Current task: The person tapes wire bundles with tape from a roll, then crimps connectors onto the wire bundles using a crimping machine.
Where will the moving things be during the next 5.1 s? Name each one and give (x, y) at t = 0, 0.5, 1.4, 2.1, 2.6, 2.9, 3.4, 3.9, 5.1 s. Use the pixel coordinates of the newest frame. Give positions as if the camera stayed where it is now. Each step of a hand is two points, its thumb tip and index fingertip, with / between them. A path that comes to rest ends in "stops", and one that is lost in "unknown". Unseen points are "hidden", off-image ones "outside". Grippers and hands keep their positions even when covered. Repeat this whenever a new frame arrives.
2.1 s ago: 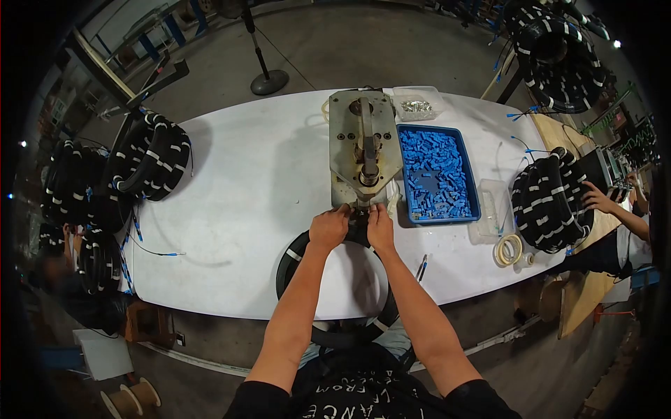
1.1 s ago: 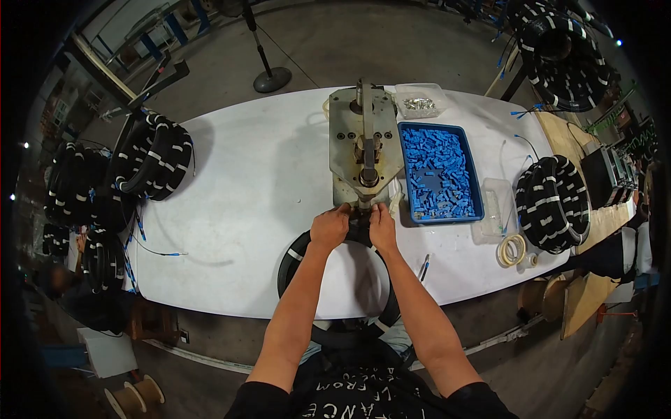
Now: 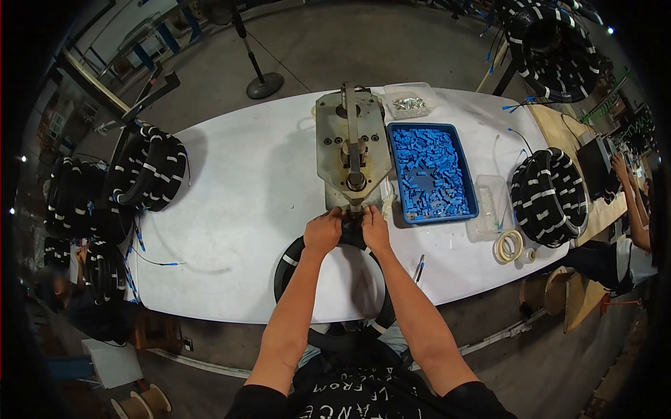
right hand: (366, 209)/(364, 210) (367, 208)/(365, 213) (366, 208)/(366, 212) (366, 207)/(364, 213) (366, 206)/(364, 213) (366, 207)/(364, 212) (366, 207)/(364, 212) (366, 207)/(363, 214) (366, 212)/(363, 225)

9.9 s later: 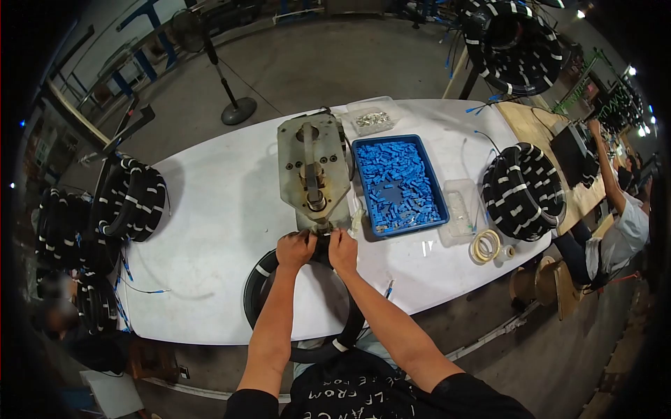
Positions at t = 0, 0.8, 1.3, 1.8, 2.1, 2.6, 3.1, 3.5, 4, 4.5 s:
black cable coil with white tape bands: (304, 302) (324, 314) (365, 299) (376, 286) (377, 275) (377, 277) (376, 281) (375, 284) (378, 286) (385, 284)
small blue connector housing: hidden hidden hidden hidden hidden hidden hidden (392, 218) (398, 225) (405, 268)
left hand: (312, 232)/(307, 237) (341, 247)/(335, 255) (395, 235)/(388, 243) (395, 226)/(389, 231) (385, 224)/(384, 224) (376, 218)/(381, 215) (378, 219)/(383, 214) (375, 226)/(382, 218) (383, 232)/(385, 228) (387, 274)/(390, 267)
right hand: (336, 227)/(334, 234) (358, 254)/(358, 258) (416, 240)/(414, 244) (415, 227)/(412, 227) (404, 215)/(401, 215) (381, 218)/(388, 212) (389, 214)/(392, 206) (392, 222)/(395, 212) (397, 230)/(400, 219) (402, 275)/(403, 257)

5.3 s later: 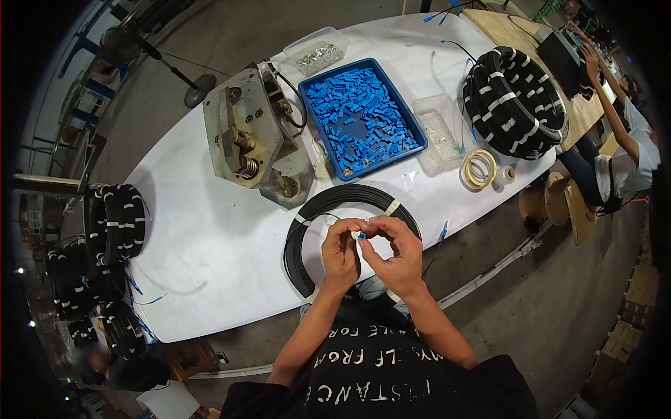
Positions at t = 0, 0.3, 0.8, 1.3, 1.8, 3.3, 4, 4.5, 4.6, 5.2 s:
small blue connector housing: (363, 236) (363, 234) (361, 224) (354, 221) (349, 223) (347, 236) (350, 223) (349, 218) (350, 215) (349, 200)
left hand: (355, 236)/(357, 228) (354, 229)/(355, 223) (352, 229)/(351, 224) (352, 228)/(351, 225) (348, 224)/(350, 221) (340, 229)/(342, 224) (345, 222)/(346, 215) (346, 219)/(347, 215) (347, 220)/(347, 215) (343, 212)/(345, 220)
right hand: (363, 242)/(371, 220) (366, 239)/(368, 222) (363, 232)/(371, 212) (358, 229)/(360, 214) (353, 229)/(356, 207) (352, 240)/(361, 214) (348, 230)/(357, 218) (345, 223)/(354, 213) (345, 221)/(353, 211) (343, 209)/(344, 201)

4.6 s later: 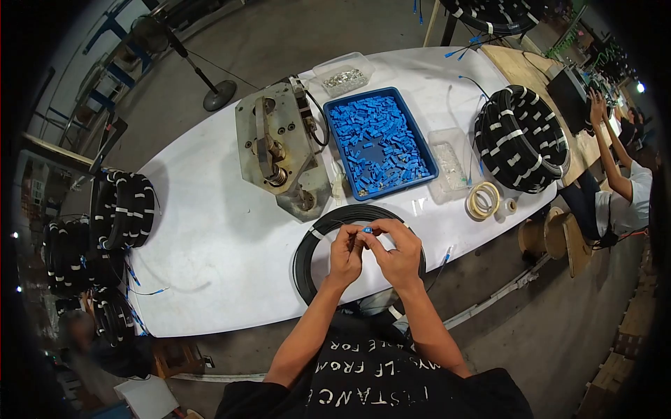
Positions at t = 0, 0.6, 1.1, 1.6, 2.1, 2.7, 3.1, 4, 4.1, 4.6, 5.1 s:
black cable coil with white tape bands: (359, 267) (361, 261) (357, 261) (364, 264) (371, 264) (373, 266) stops
small blue connector housing: (368, 230) (367, 217) (382, 213) (395, 212) (391, 217) (393, 220) stops
left hand: (362, 236)/(363, 231) (360, 228)/(360, 236) (372, 228)/(368, 226) (371, 230)/(369, 224) (385, 227)/(383, 221) (384, 229)/(379, 222) (389, 232)/(385, 225) (391, 234)/(388, 224) stops
right hand: (363, 236)/(371, 227) (361, 224)/(362, 217) (377, 215)/(374, 212) (403, 207)/(390, 210) (402, 212)/(389, 214) (404, 216)/(390, 217) (407, 220)/(393, 220) (409, 217)/(399, 222) (407, 217)/(397, 222) stops

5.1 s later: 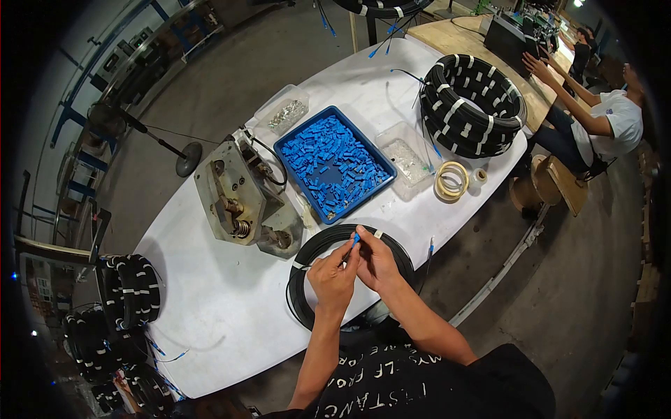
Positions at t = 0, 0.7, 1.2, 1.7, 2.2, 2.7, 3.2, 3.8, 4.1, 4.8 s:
black cable coil with white tape bands: (351, 284) (352, 284) (352, 285) (356, 283) (385, 263) (396, 249) (400, 239) (397, 230) (395, 230) (393, 237)
small blue connector housing: (356, 238) (356, 236) (358, 234) (390, 235) (422, 211) (420, 196) (407, 191) (406, 191) (404, 190) (402, 184)
left hand: (357, 247)/(351, 239) (357, 247)/(351, 240) (360, 244)/(355, 238) (379, 236)/(378, 232) (413, 215)/(410, 214) (416, 205)/(417, 188) (411, 191)/(407, 190) (407, 191)/(405, 187) (404, 188)/(405, 187) (405, 184)/(403, 180)
right hand: (363, 228)/(358, 234) (363, 226)/(357, 229) (364, 224)/(358, 229) (393, 232)/(394, 229) (428, 207)/(428, 208) (417, 197)/(421, 199) (413, 198)/(419, 193) (419, 180)/(421, 174) (406, 167)/(406, 165) (419, 171)/(421, 172)

